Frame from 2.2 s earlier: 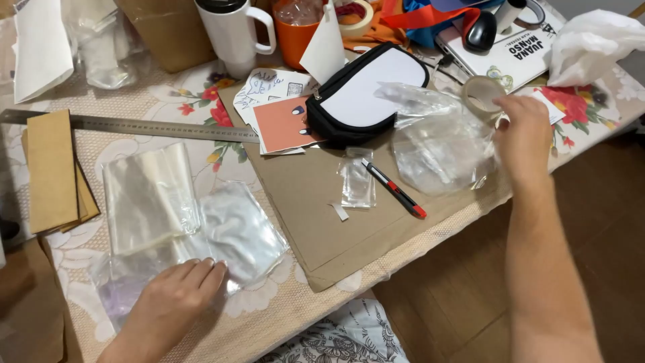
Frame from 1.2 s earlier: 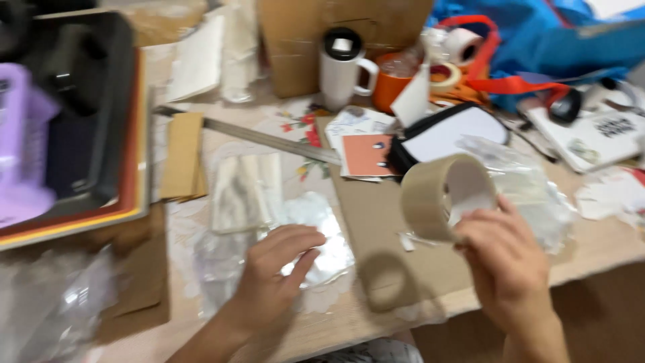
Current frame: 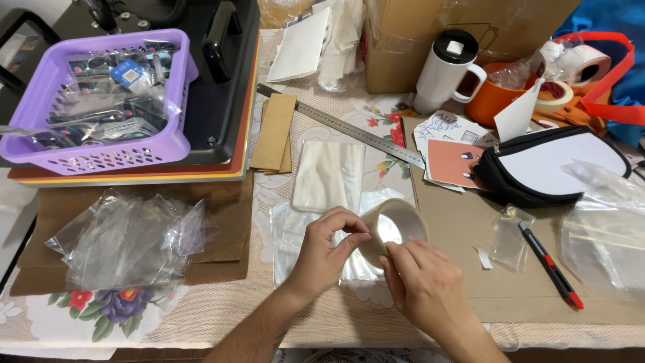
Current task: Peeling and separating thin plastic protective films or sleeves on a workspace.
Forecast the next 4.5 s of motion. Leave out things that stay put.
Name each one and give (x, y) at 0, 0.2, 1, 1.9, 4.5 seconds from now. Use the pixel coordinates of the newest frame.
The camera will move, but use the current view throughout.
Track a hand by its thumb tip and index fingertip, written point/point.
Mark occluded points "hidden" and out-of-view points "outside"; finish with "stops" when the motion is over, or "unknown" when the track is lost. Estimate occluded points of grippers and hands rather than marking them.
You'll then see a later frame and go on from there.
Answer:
roll of clear packing tape: (393, 232) (389, 239) (402, 250) (411, 266) (481, 304)
left hand: (371, 233)/(369, 234) (368, 230)/(367, 234) (420, 225)/(414, 228) (392, 256)/(380, 215) (357, 307)/(359, 297)
right hand: (384, 256)/(389, 254) (380, 253)/(387, 249) (468, 244)/(482, 238) (392, 279)/(421, 237) (482, 301)/(472, 291)

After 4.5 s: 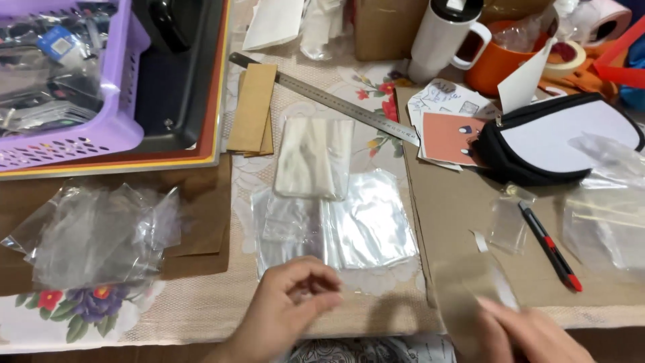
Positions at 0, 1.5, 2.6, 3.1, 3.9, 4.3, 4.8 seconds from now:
roll of clear packing tape: (474, 300) (442, 285) hidden hidden (439, 269) (419, 248) (416, 242)
left hand: (339, 307)/(341, 296) (378, 325)/(364, 278) unknown
right hand: (475, 297)/(465, 286) (427, 290)/(421, 283) unknown

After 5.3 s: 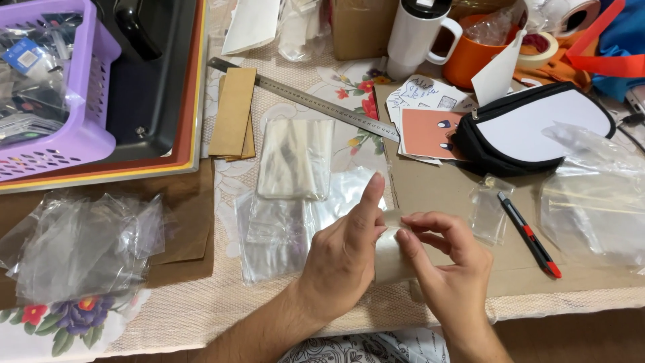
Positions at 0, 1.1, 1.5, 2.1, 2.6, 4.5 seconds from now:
roll of clear packing tape: (393, 247) (433, 213) (577, 118) (526, 128) stops
small yellowish stack of clear plastic sleeves: (296, 159) (296, 159) (296, 159) (296, 159) (296, 159) (277, 177)
left hand: (378, 226)/(375, 187) (384, 240)/(370, 180) (352, 233)/(369, 203) (318, 275)/(346, 240) (241, 246)/(243, 223) (251, 190)/(255, 174)
right hand: (402, 235)/(410, 224) (419, 240)/(441, 195) (542, 133)/(543, 91) (361, 261)/(362, 243) (357, 230)/(353, 213) (352, 174)/(347, 184)

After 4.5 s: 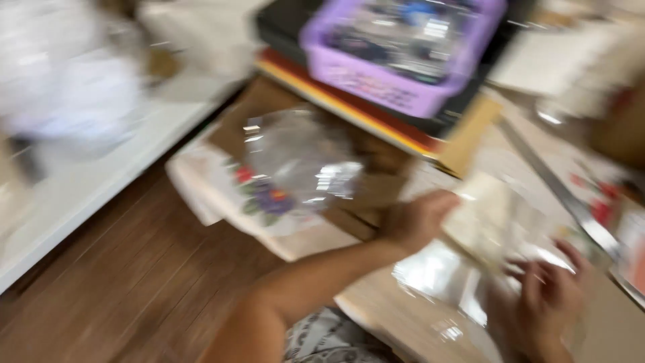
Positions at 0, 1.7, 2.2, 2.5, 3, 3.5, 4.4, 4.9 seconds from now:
small yellowish stack of clear plastic sleeves: (486, 220) (551, 242) (551, 242) (551, 242) (551, 242) (551, 242) (519, 233) (512, 236)

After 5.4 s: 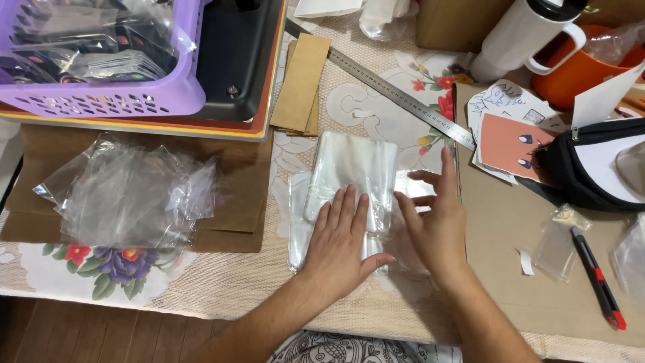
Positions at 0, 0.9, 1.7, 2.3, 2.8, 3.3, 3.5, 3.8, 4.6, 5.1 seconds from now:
small yellowish stack of clear plastic sleeves: (352, 184) (354, 184) (356, 183) (383, 119) (394, 74) stops
left hand: (394, 257)/(364, 195) (395, 254)/(372, 192) (376, 248)/(356, 191) (344, 222)/(322, 176) (331, 212)/(311, 177) (331, 215)/(324, 190) (267, 223)/(268, 205) (185, 222)/(132, 200) (235, 212)/(228, 199) (231, 211)/(224, 199)
right hand: (395, 197)/(441, 149) (357, 189)/(361, 144) (374, 170)/(411, 125) (398, 94)/(429, 35) (363, 120)/(370, 66) (367, 184)/(364, 144) (406, 229)/(401, 191) (440, 230)/(441, 192) (462, 89)/(466, 100) (564, 30)/(569, 40)

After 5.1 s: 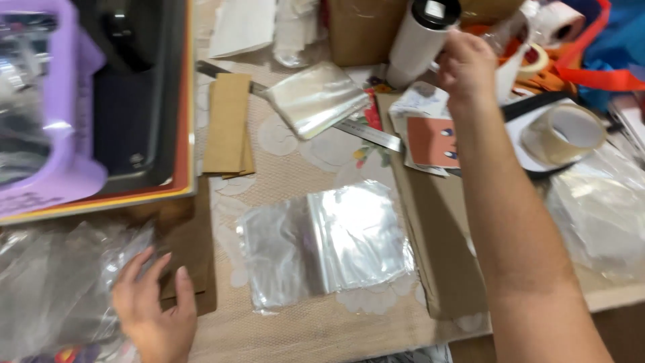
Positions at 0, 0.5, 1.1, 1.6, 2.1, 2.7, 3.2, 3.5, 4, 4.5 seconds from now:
roll of clear packing tape: (562, 135) (572, 128) (252, 110) (251, 120) stops
right hand: (448, 31)/(454, 38) (547, 153)/(597, 108) (266, 140)/(243, 105) (272, 90)/(286, 92) (118, 82)/(149, 94) (72, 71)/(111, 83) (69, 62)/(137, 73) (284, 176)/(281, 150) (367, 219)/(365, 181) (523, 207)/(523, 188)

